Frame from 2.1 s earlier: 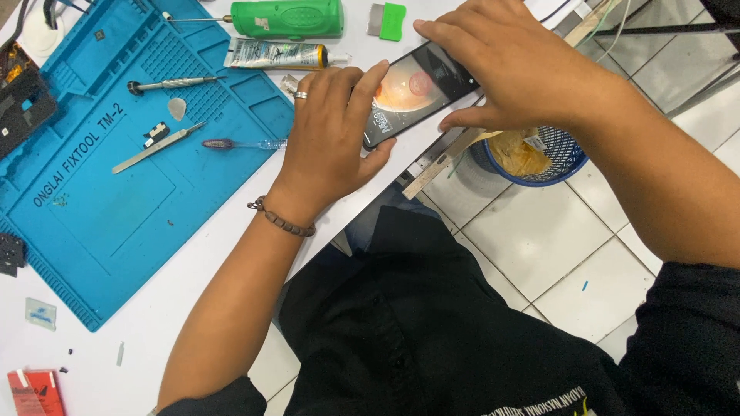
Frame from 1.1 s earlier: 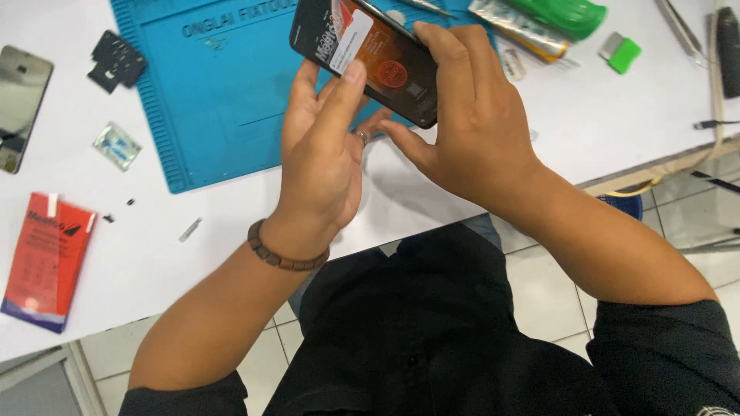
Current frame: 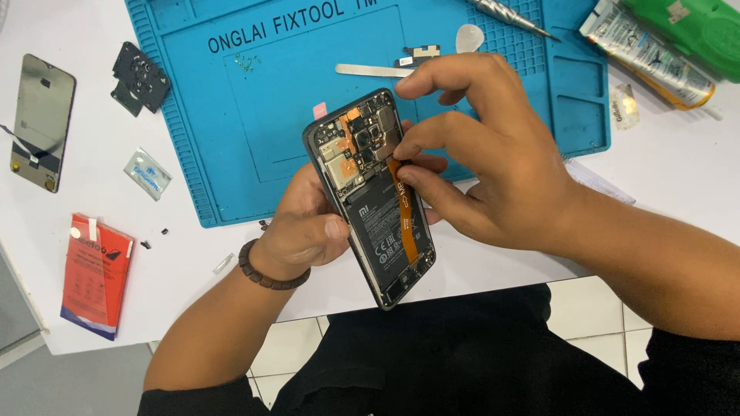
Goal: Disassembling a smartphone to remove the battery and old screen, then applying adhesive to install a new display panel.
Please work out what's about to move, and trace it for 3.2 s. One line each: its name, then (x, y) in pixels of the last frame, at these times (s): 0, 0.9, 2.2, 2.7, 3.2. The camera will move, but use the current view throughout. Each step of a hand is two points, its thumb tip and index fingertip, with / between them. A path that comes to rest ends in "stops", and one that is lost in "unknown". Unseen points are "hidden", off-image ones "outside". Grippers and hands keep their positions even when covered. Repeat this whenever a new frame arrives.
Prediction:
black smartphone with open back: (372, 196) (379, 206) (386, 202) (375, 197) (392, 211)
black Mi phone battery: (384, 229) (388, 234) (397, 232) (381, 230) (392, 244)
left hand: (344, 224)/(395, 133) (353, 233)/(410, 153) (368, 240)/(412, 167) (353, 227)/(406, 145) (365, 229)/(420, 169)
right hand: (403, 164)/(404, 148) (408, 173)/(414, 165) (412, 181)/(416, 178) (405, 207)/(404, 193) (423, 338)/(450, 275)

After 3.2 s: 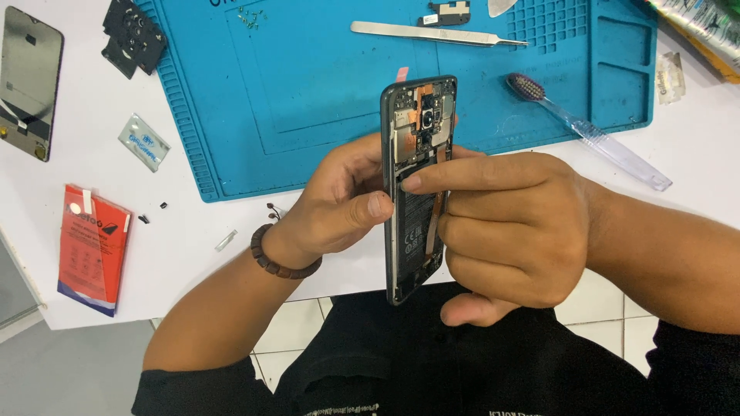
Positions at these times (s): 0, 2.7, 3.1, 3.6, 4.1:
black smartphone with open back: (417, 185) (322, 152) (321, 154) (321, 161) (306, 182)
black Mi phone battery: (416, 222) (352, 180) (361, 186) (363, 186) (359, 166)
translucent pry pick: (501, 7) hidden (377, 220) (380, 226) (385, 219)
left hand: (389, 203)/(448, 140) (308, 224)/(344, 58) (336, 242)/(334, 74) (344, 256)/(320, 89) (354, 247)/(281, 111)
right hand: (454, 324)/(479, 257) (519, 21)/outside (390, 234)/(398, 218) (384, 235)/(394, 234) (395, 224)/(408, 233)

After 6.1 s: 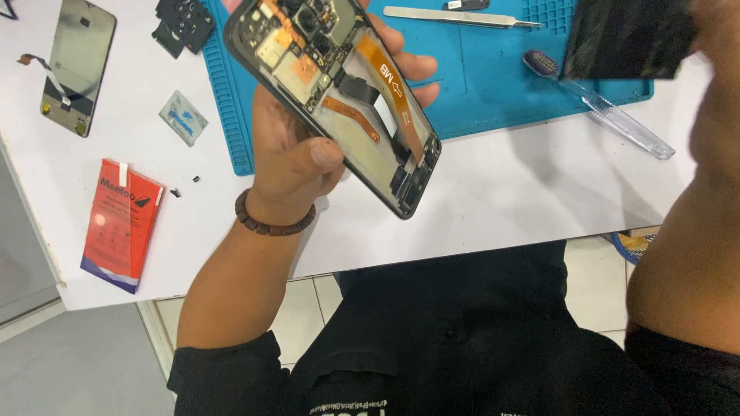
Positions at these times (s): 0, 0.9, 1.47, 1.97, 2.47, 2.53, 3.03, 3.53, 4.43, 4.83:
black smartphone with open back: (335, 95) (368, 103) (262, 78) (261, 91) (273, 120) stops
black Mi phone battery: (624, 35) (462, 113) (458, 115) (470, 115) (470, 115) (470, 115) (489, 119) (520, 161) (541, 204) (546, 209)
translucent pry pick: hidden (467, 84) (472, 89) (522, 58) (582, 21) (582, 21) (585, 24) (585, 24) (585, 24) hidden
left hand: (331, 153)/(351, 25) (326, 109)/(373, 34) (291, 84)/(219, 35) (293, 95)/(218, 48) (387, 115)/(346, 75) (402, 120)/(373, 82) (408, 118)/(403, 132) unknown
right hand: (718, 8)/(676, 0) (484, 82)/(481, 62) (475, 91)/(479, 57) (508, 64)/(503, 38) (548, 51)/(576, 11) (516, 84)/(553, 29) (471, 154)/(515, 84) (512, 207)/(538, 134) (555, 211)/(540, 212) (569, 216)/(515, 199)

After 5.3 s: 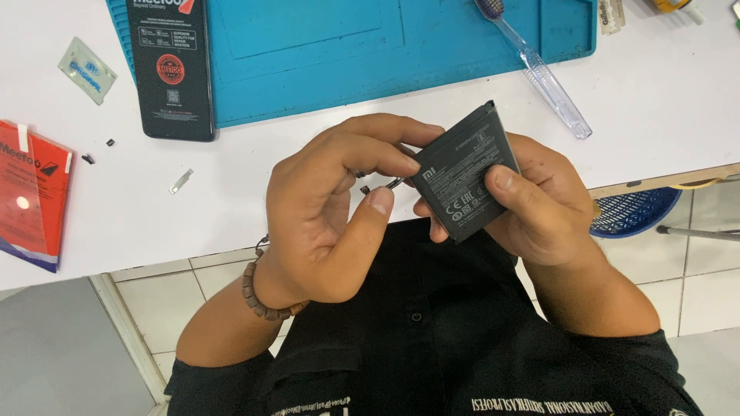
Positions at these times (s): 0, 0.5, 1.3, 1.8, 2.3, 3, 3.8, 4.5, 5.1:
black Mi phone battery: (465, 172) (452, 182) (414, 133) (405, 142) (418, 143) (422, 145) (442, 167) (442, 174) (441, 174)
small metal blade: hidden hidden hidden (648, 63) (637, 135) (675, 160) (459, 142) (465, 134) (467, 135)
left hand: (381, 188)/(406, 171) (423, 169)/(412, 141) (394, 125)/(391, 119) (386, 121)/(399, 121) (394, 101)/(398, 140) (389, 104)/(427, 112) (420, 154)/(442, 119) (427, 162)/(445, 126) (427, 163)/(443, 127)
right hand: (493, 175)/(442, 168) (474, 193)/(439, 199) (547, 91)/(534, 72) (641, 105)/(644, 71) (593, 187)/(633, 145) (689, 164)/(686, 166) (464, 131)/(480, 145) (459, 126)/(483, 145) (458, 129)/(478, 149)

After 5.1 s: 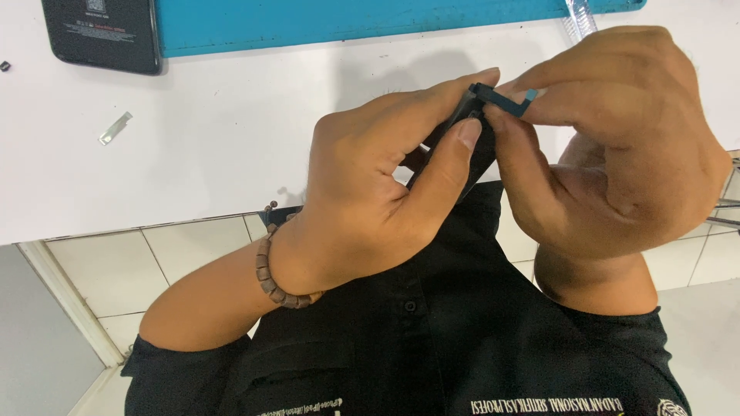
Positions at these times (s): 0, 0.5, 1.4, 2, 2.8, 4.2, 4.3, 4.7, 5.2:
black Mi phone battery: (476, 144) (474, 140) (472, 136) (474, 133) (483, 140) (454, 140) (455, 138) (506, 133) (509, 150)
small metal blade: (516, 95) (525, 91) (544, 128) (552, 133) (560, 133) hidden hidden hidden hidden
left hand: (464, 128)/(488, 80) (467, 127)/(492, 83) (468, 133)/(490, 85) (473, 131)/(498, 86) (475, 135)/(495, 85) (431, 118)/(439, 90) (430, 117)/(430, 97) (486, 133)/(493, 42) (454, 138)/(528, 79)
right hand: (503, 86)/(529, 114) (505, 86)/(524, 111) (506, 103)/(602, 109) (510, 102)/(604, 111) (532, 111)/(622, 115) unknown

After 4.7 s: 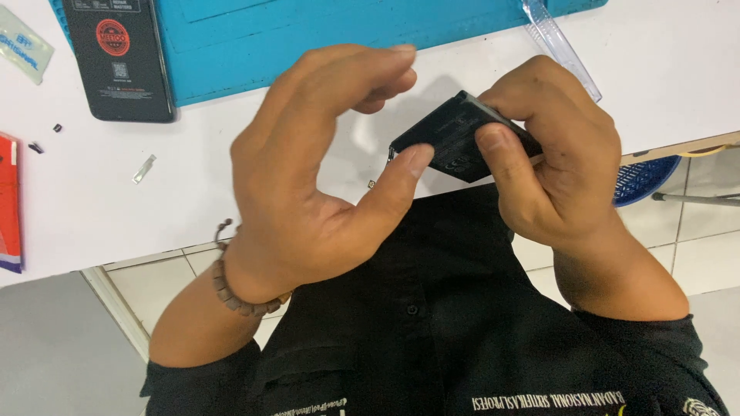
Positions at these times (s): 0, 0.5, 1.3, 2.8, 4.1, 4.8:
black Mi phone battery: (460, 139) (459, 155) (453, 154) (466, 142) (469, 143) (471, 133)
left hand: (418, 143)/(404, 67) (407, 149)/(452, 92) (392, 164)/(446, 104) (419, 148)/(428, 60) (409, 130)/(418, 69) (429, 142)/(435, 129)
right hand: (489, 122)/(479, 122) (476, 140)/(472, 132) (460, 138)/(461, 130) (486, 118)/(490, 126) (490, 115)/(492, 123) (458, 114)/(472, 120)

